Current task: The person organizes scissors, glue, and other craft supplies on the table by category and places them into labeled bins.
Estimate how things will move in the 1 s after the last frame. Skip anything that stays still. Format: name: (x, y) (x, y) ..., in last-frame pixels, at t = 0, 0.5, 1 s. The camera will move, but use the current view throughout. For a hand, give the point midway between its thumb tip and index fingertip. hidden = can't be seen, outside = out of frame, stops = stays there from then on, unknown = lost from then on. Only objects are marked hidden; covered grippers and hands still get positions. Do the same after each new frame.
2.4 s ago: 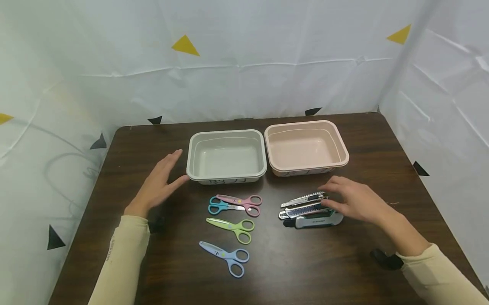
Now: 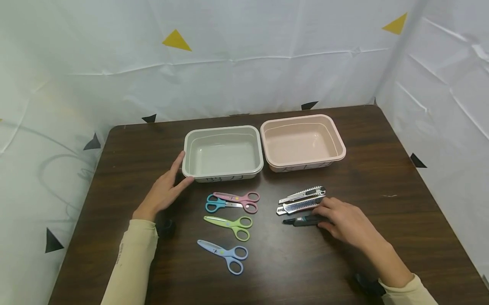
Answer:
gray and white utility knife with black tip: (311, 220) (314, 216) (323, 175)
right hand: (315, 217) (317, 213) (318, 176)

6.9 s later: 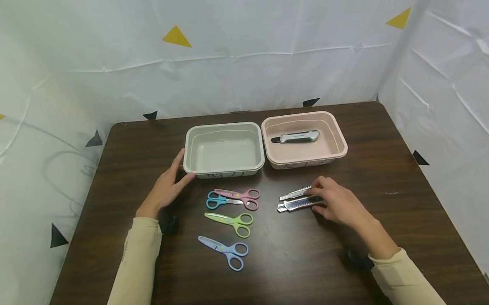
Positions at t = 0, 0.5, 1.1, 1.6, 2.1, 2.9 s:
large silver utility knife with black ribbed grip: (305, 202) (305, 202) (306, 203) (306, 204) (310, 203) (313, 155)
right hand: (308, 199) (308, 199) (309, 199) (310, 200) (314, 198) (316, 156)

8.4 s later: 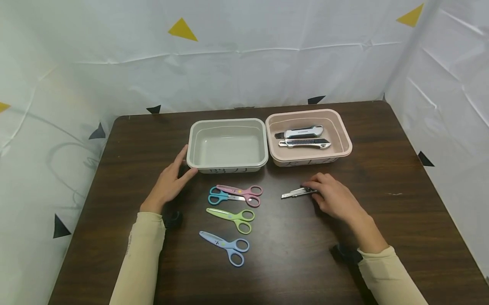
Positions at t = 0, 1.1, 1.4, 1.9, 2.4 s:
slim silver utility knife: (304, 191) (307, 192) (310, 177) (316, 151) (315, 143)
right hand: (307, 188) (311, 187) (315, 174) (321, 151) (315, 144)

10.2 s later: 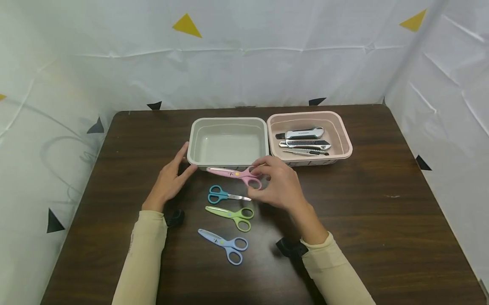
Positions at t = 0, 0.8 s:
pink scissors: (240, 175) (239, 145)
right hand: (253, 180) (244, 148)

